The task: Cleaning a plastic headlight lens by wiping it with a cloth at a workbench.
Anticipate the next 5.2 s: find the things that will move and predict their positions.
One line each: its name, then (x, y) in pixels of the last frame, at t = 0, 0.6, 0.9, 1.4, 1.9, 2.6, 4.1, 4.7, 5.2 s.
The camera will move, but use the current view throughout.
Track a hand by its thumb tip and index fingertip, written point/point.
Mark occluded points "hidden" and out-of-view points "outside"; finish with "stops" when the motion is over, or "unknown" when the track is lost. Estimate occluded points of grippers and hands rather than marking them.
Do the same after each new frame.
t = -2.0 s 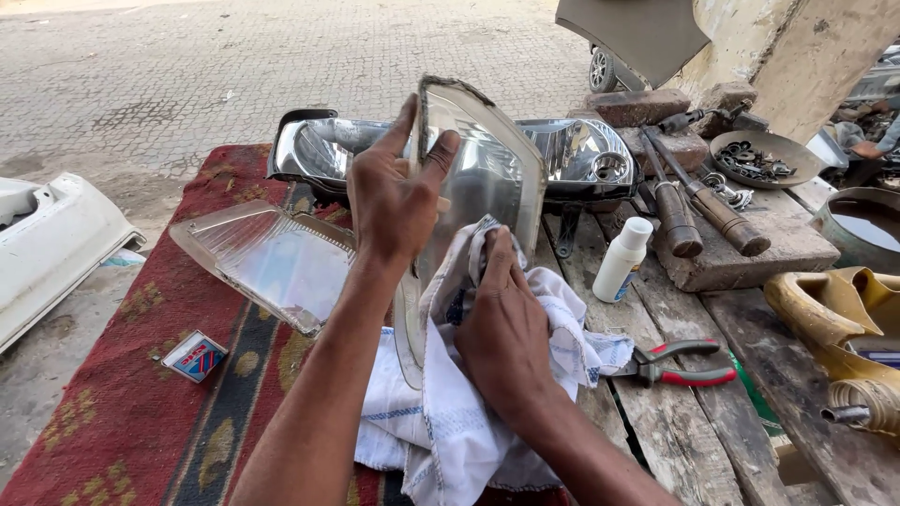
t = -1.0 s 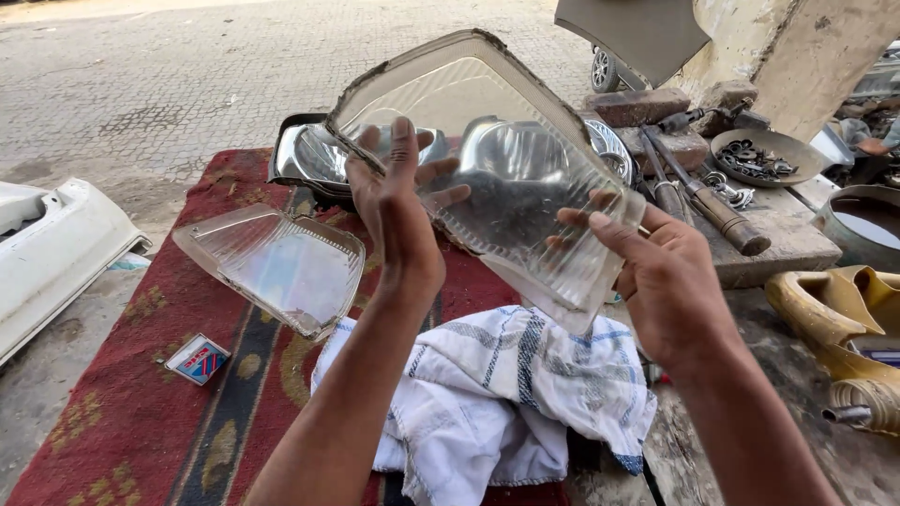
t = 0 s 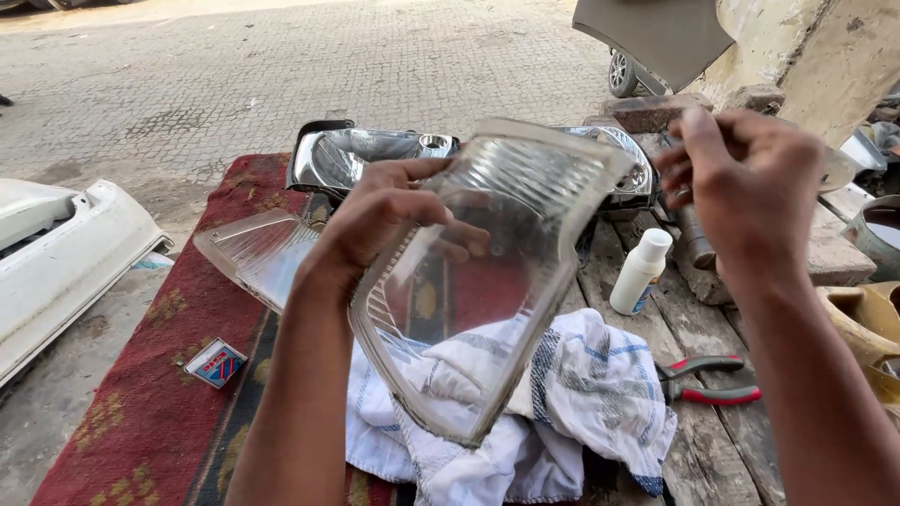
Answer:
clear ribbed headlight lens: (475, 274) (455, 233) (449, 213) (482, 228) (504, 201) (525, 215) (512, 233) (523, 245) (508, 246)
white cloth with blue stripes: (509, 401) (500, 416) (549, 401) (648, 389) (470, 377) (473, 366) (491, 368) (515, 363) (500, 366)
left hand: (450, 228)/(476, 168) (417, 195)/(429, 140) (405, 180)/(416, 126) (448, 190)/(433, 114) (470, 203)/(451, 106) (496, 185)/(477, 126) (499, 196)/(487, 144) (495, 211)/(488, 160) (471, 215)/(472, 153)
right hand: (687, 113)/(668, 137) (580, 362)/(579, 345) (667, 308)/(665, 286) (784, 251)/(771, 198) (492, 243)/(508, 203) (493, 220)/(508, 163) (518, 191)/(552, 159) (506, 203)/(566, 146) (497, 198)/(541, 153)

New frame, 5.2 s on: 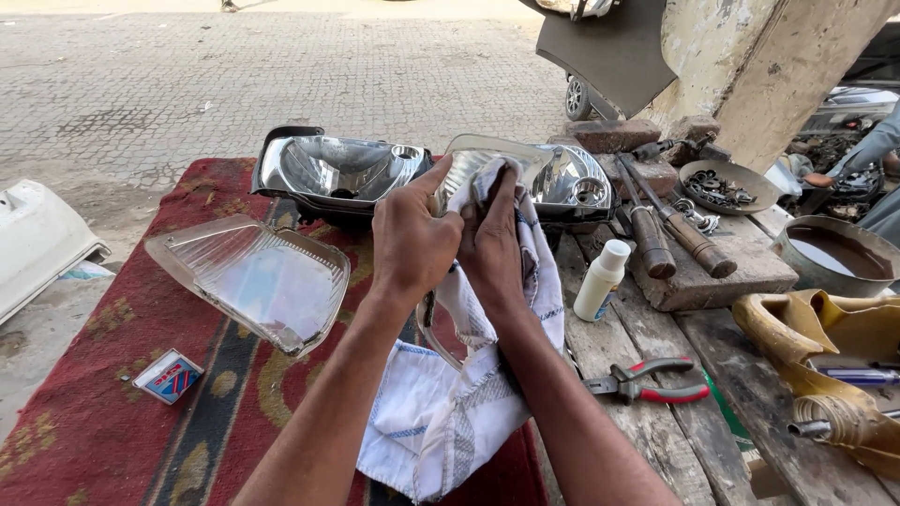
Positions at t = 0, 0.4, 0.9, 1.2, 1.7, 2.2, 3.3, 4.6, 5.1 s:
white cloth with blue stripes: (475, 365) (479, 364) (476, 368) (473, 368) (468, 369) (480, 372) (503, 369) (499, 359) (491, 361)
left hand: (446, 220)/(447, 160) (452, 229)/(462, 154) (478, 194)/(458, 153) (477, 196)/(457, 154) (490, 197)/(467, 155) (473, 198)/(456, 160) (472, 211)/(459, 167) (484, 194)/(460, 162) (482, 203)/(461, 170)
right hand: (469, 205)/(510, 164) (468, 211)/(526, 163) (453, 247)/(456, 201) (456, 226)/(461, 183) (468, 218)/(493, 171) (470, 207)/(535, 170) (477, 220)/(512, 180) (466, 213)/(524, 157) (470, 228)/(489, 169)

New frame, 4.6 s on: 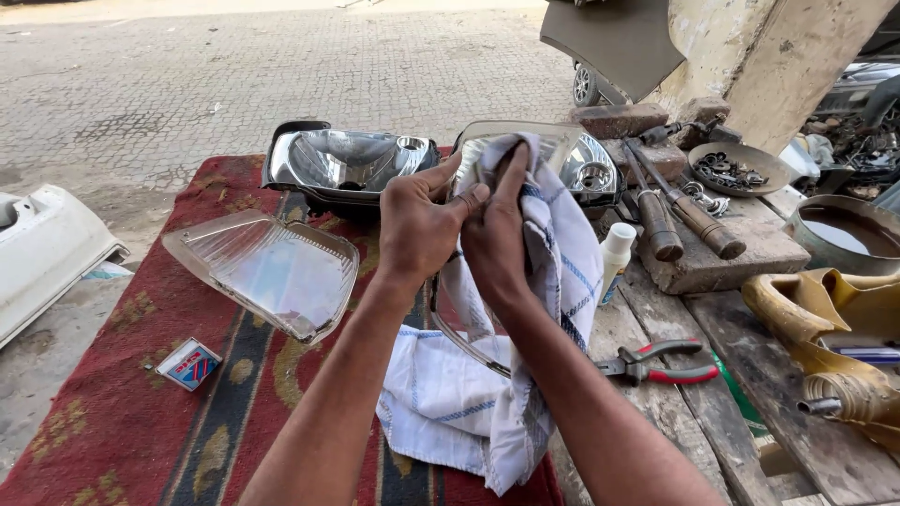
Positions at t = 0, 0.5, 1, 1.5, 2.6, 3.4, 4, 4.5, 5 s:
clear ribbed headlight lens: (501, 246) (494, 251) (492, 243) (479, 228) (493, 247) (506, 248) (508, 263) (506, 258) (498, 256)
white cloth with blue stripes: (506, 344) (499, 347) (491, 351) (490, 360) (510, 353) (509, 361) (511, 373) stops
left hand: (487, 182)/(463, 151) (486, 191)/(465, 160) (478, 180)/(451, 150) (455, 185)/(437, 142) (473, 205)/(477, 150) (472, 206)/(476, 155) (477, 216)/(484, 175) (477, 218)/(483, 173) (467, 214)/(471, 169)
right hand: (470, 202)/(527, 144) (475, 217)/(493, 158) (427, 264)/(458, 175) (421, 289)/(434, 228) (469, 204)/(537, 165) (483, 166)/(550, 140) (479, 218)/(560, 160) (480, 230)/(557, 170) (463, 221)/(542, 177)

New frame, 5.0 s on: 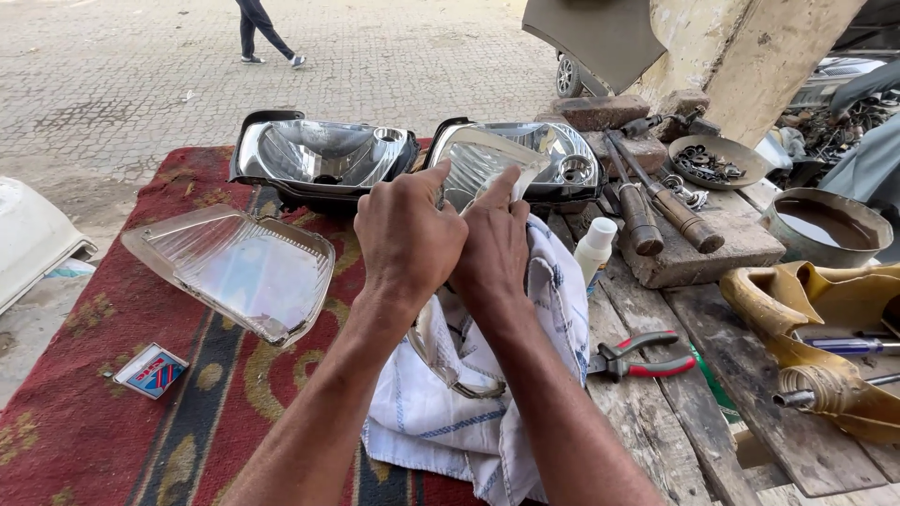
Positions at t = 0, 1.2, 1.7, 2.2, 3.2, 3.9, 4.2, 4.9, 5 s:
clear ribbed headlight lens: (475, 253) (477, 232) (484, 257) (465, 261) (468, 255) (480, 242) (465, 244) (464, 264) (466, 257)
white cloth with blue stripes: (489, 368) (482, 349) (476, 328) (464, 331) (470, 333) (478, 341) (472, 347) (469, 338) (465, 335)
left hand: (444, 209)/(446, 163) (444, 192)/(423, 138) (467, 190)/(443, 145) (464, 184)/(435, 145) (457, 185)/(427, 146) (452, 184)/(429, 134) (447, 188)/(423, 135) (452, 182)/(429, 152) (456, 184)/(434, 150)
right hand: (440, 217)/(520, 171) (455, 233)/(480, 160) (449, 217)/(469, 150) (421, 215)/(461, 150) (431, 203)/(451, 135) (452, 191)/(525, 138) (437, 204)/(504, 160) (424, 223)/(457, 157) (422, 212)/(458, 151)

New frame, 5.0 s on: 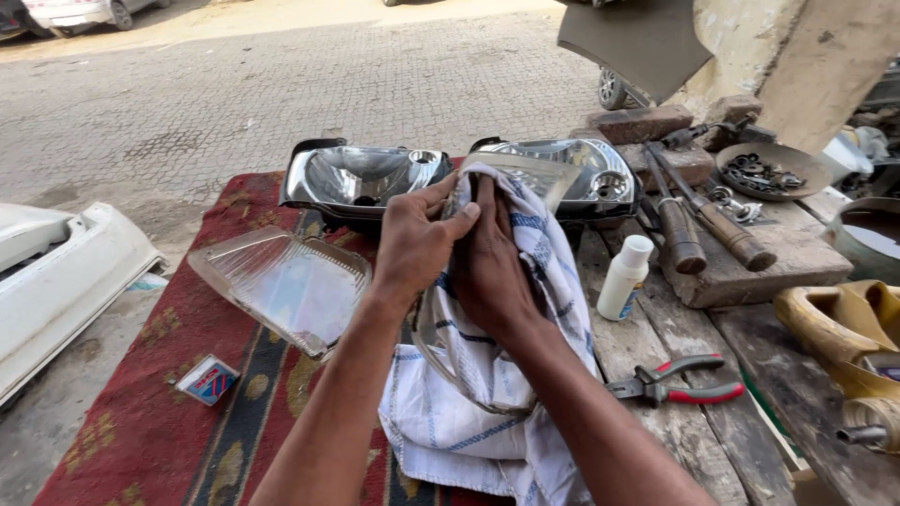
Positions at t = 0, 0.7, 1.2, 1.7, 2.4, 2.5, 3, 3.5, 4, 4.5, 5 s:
clear ribbed headlight lens: (495, 274) (494, 285) (503, 272) (490, 280) (453, 237) (437, 228) (451, 194) (544, 198) (572, 296) (586, 376) (502, 288)
white cloth with blue stripes: (495, 351) (495, 355) (503, 363) (507, 378) (541, 386) (554, 377) (597, 389) (609, 384) (623, 402) (613, 386) (645, 366)
left hand: (483, 203)/(463, 170) (484, 210)/(467, 174) (474, 216)/(459, 176) (476, 224)/(463, 181) (415, 191)/(392, 149) (399, 181)/(365, 139) (391, 150)/(351, 110) (459, 158)/(446, 135) (423, 163)/(359, 111) (551, 327)/(568, 318) (433, 210)/(500, 249)
right hand: (452, 230)/(487, 169) (446, 250)/(496, 163) (460, 218)/(546, 167) (491, 269)/(497, 237) (578, 279)/(565, 249) (624, 271)/(610, 253) (697, 304)/(685, 256) (753, 260)/(656, 270) (724, 272)/(683, 267) (648, 235)/(615, 240) (699, 234)/(683, 220)

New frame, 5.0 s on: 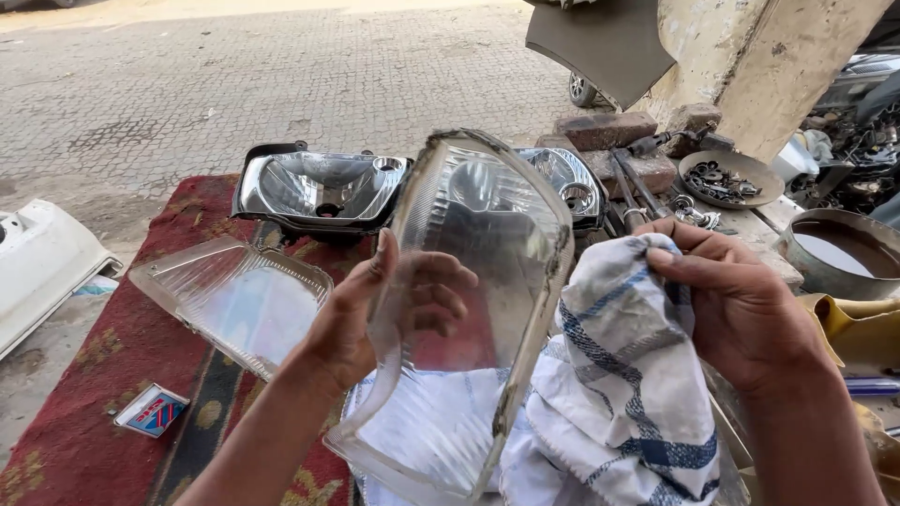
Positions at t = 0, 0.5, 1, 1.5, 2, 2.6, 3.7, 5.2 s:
clear ribbed headlight lens: (461, 316) (514, 315) (500, 323) (430, 267) (435, 299) (440, 308) (427, 298) (427, 298)
white cloth with blue stripes: (605, 394) (581, 400) (562, 405) (524, 392) (473, 367) (470, 368) (463, 377) (454, 393)
left hand: (387, 236)/(460, 274) (447, 239)/(512, 294) (426, 233)/(485, 279) (376, 212)/(377, 202) (422, 237)/(409, 199) (430, 248)/(418, 210) (407, 244)/(394, 202) (409, 245)/(395, 209)
right hand: (657, 260)/(641, 244) (669, 288)/(655, 249) (616, 328)/(616, 329) (531, 237)/(555, 240) (441, 272)/(449, 228) (436, 274)/(457, 224) (427, 335)/(438, 258) (401, 327)/(416, 274)

